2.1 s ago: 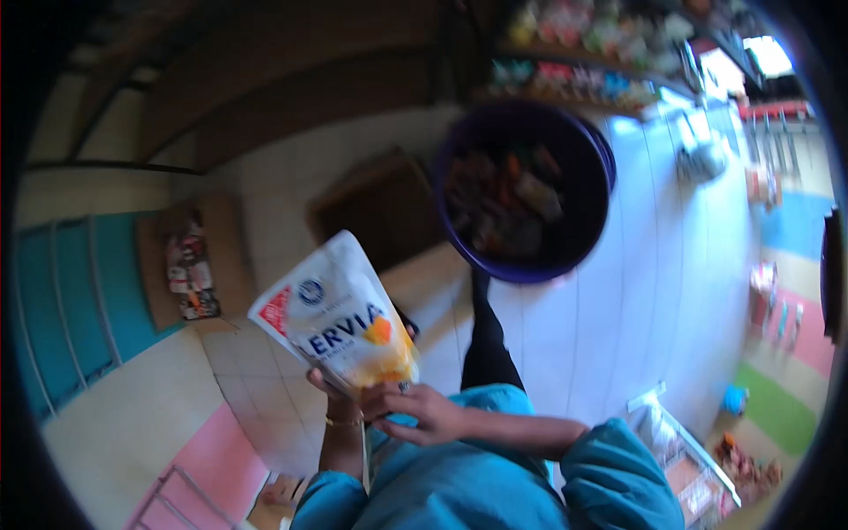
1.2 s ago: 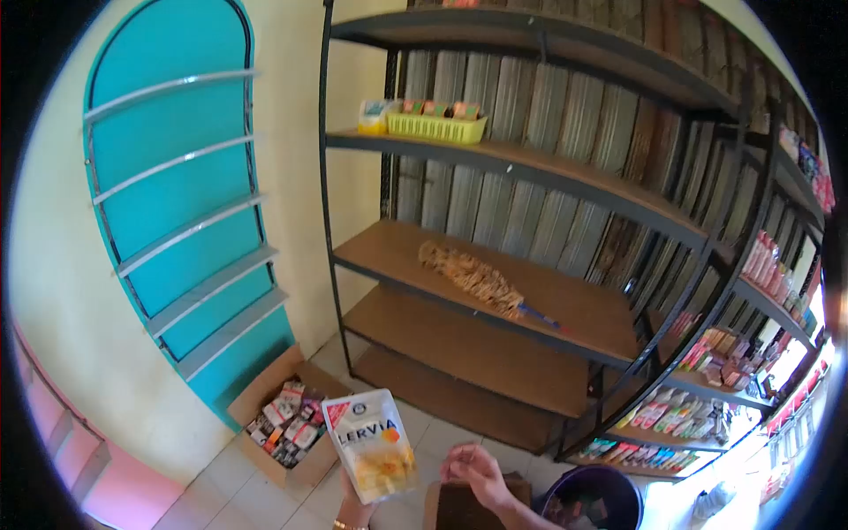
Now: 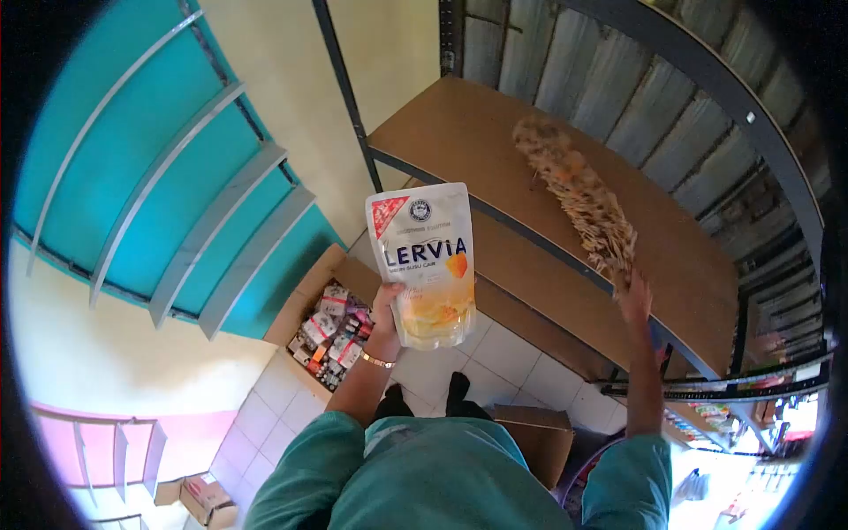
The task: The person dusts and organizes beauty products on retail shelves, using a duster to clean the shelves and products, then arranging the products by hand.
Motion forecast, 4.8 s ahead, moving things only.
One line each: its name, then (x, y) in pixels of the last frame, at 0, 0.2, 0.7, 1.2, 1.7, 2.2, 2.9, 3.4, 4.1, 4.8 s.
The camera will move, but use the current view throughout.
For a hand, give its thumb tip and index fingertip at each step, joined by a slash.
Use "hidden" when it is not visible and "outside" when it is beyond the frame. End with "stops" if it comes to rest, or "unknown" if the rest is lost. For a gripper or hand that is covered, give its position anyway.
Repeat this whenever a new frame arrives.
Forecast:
white and orange Lervia pouch: (425, 265) (407, 254) (378, 236) (358, 207) (376, 209) (380, 221) (368, 216) (508, 169) hidden hidden
brown feather duster: (583, 205) (439, 266) (427, 253) (535, 236) (401, 278) (433, 250) (600, 202) (588, 210) stops
left hand: (396, 291)/(415, 267) (378, 267)/(402, 254) (345, 260)/(368, 238) (324, 213)/(358, 199) (341, 240)/(367, 222) (335, 251)/(361, 228) (330, 241)/(359, 203) (435, 220)/(472, 172) outside outside
right hand: (618, 276)/(631, 261) (553, 356)/(556, 345) (509, 353)/(516, 345) (526, 368)/(527, 371) (513, 378)/(520, 362) (522, 366)/(537, 344) (623, 288)/(639, 280) (577, 309)/(564, 230) unknown

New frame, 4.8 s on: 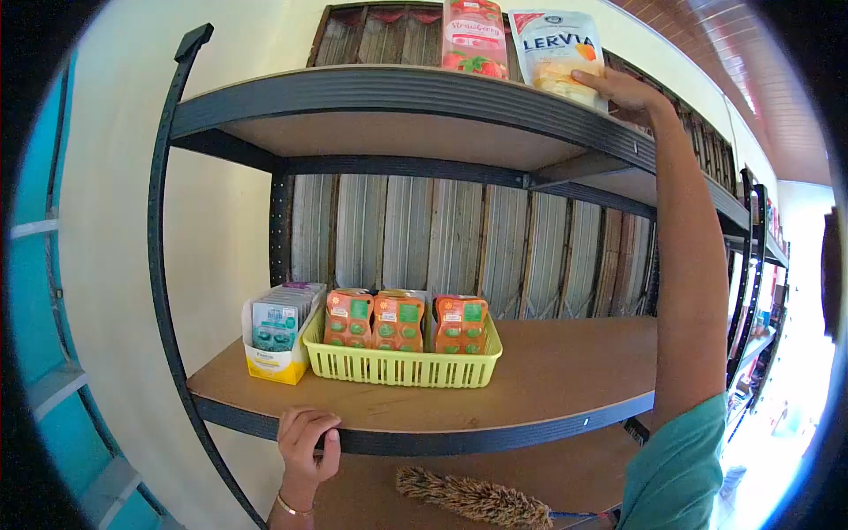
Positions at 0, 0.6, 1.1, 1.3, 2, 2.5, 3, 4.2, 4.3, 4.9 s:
white and orange Lervia pouch: (560, 57) (549, 56) (549, 56) (549, 56) (549, 56) (541, 56) (476, 39) hidden hidden hidden
pink strawberry pouch: (474, 38) (474, 38) (468, 32) (454, 29) (365, 20) (378, 45) (378, 45) (378, 45) hidden hidden
left hand: (333, 428)/(331, 424) (332, 430)/(332, 426) (335, 435)/(333, 427) (336, 435)/(334, 427) (339, 438)/(337, 428) (346, 437)/(339, 427) (345, 438)/(338, 427) outside outside unknown
right hand: (569, 80)/(577, 73) (560, 50)/(594, 34) (445, 62)/(489, 3) (430, 64)/(477, 2) (334, 56)/outside (530, 77)/(570, 38) (461, 71)/(505, 30) outside/(724, 424) outside unknown

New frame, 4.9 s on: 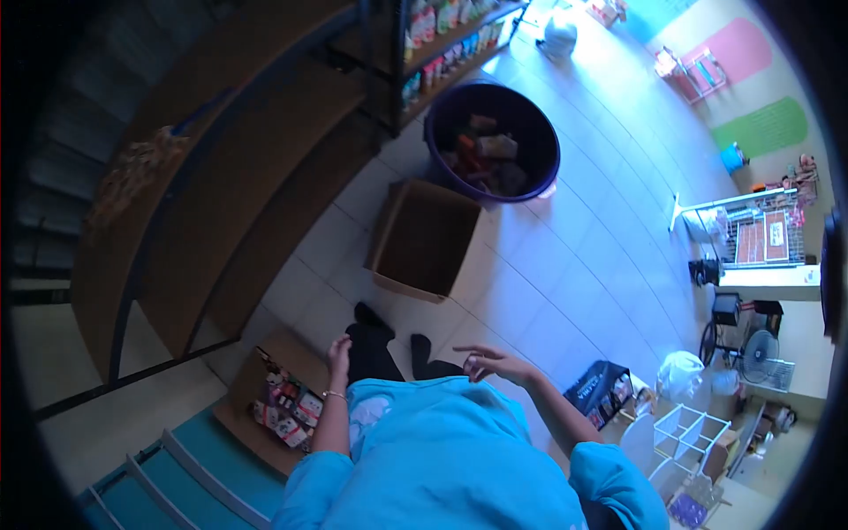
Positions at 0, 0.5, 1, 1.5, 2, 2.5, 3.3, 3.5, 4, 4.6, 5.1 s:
brown feather duster: (132, 175) (132, 175) (132, 175) (132, 175) (132, 175) (132, 175) (132, 175) (132, 175) (132, 175) (132, 175) (120, 194)
white and blue Lervia pouch: (509, 176) (509, 176) (509, 176) (509, 176) (498, 168) (490, 165) (561, 184) (589, 290) (428, 367) (147, 454) (100, 433)
left hand: (346, 341)/(348, 335) (380, 278)/(382, 277) (456, 206)/(454, 198) (467, 174)/(458, 161) (462, 177)/(465, 171) (461, 179)/(465, 176) (565, 246)/(546, 206) (559, 294)/(537, 259) (407, 434)/(374, 329) (169, 489)/(150, 449) (120, 457)/(110, 426)
right hand: (471, 362)/(457, 352) (532, 264)/(525, 259) (535, 176)/(532, 174) (517, 178)/(518, 170) (496, 183)/(496, 188) (501, 184)/(500, 181) (579, 215)/(570, 215) (601, 255)/(590, 261) (391, 336)/(319, 336) (147, 174)/(140, 129) (170, 195)/(163, 176)

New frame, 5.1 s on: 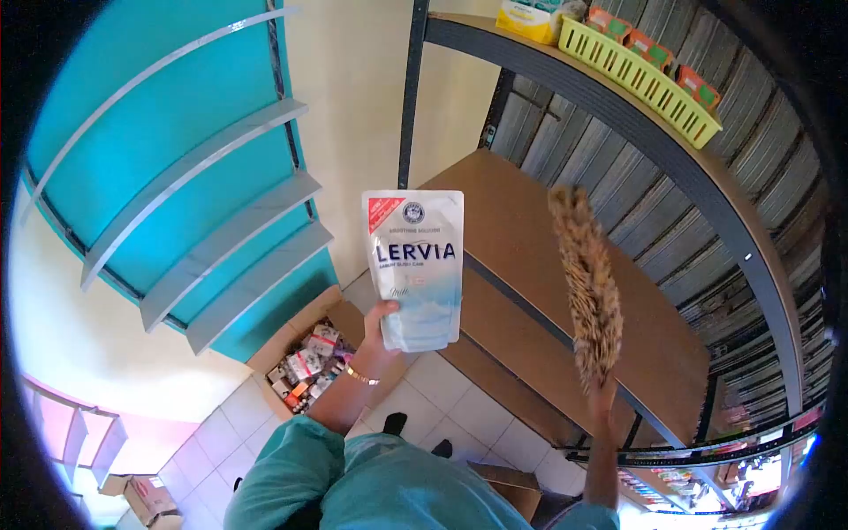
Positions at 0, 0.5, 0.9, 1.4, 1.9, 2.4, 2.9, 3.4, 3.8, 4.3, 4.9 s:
brown feather duster: (590, 291) (529, 279) (502, 290) (473, 319) (484, 298) (458, 326) (519, 306) (475, 331) (449, 345) (516, 339) (495, 338)
white and blue Lervia pouch: (416, 270) (428, 296) (387, 306) (377, 299) (408, 297) (425, 288) (435, 289) (452, 302) (454, 289) (473, 310) (493, 307)
left hand: (393, 308)/(418, 284) (405, 332)/(427, 307) (360, 341)/(384, 311) (346, 328)/(393, 291) (365, 316)/(404, 297) (388, 312)/(414, 292) (410, 300)/(444, 281) (423, 323)/(437, 307) (419, 319)/(444, 301) (452, 297)/(486, 290) (447, 298)/(480, 293)
right hand: (590, 377)/(601, 362) (560, 416)/(565, 397) (545, 409)/(552, 390) (520, 420)/(517, 406) (557, 416)/(557, 403) (551, 419)/(558, 404) (545, 410)/(549, 401) (578, 433)/(578, 416) (557, 440)/(564, 424) (537, 438)/(540, 434) (550, 465)/(562, 451)

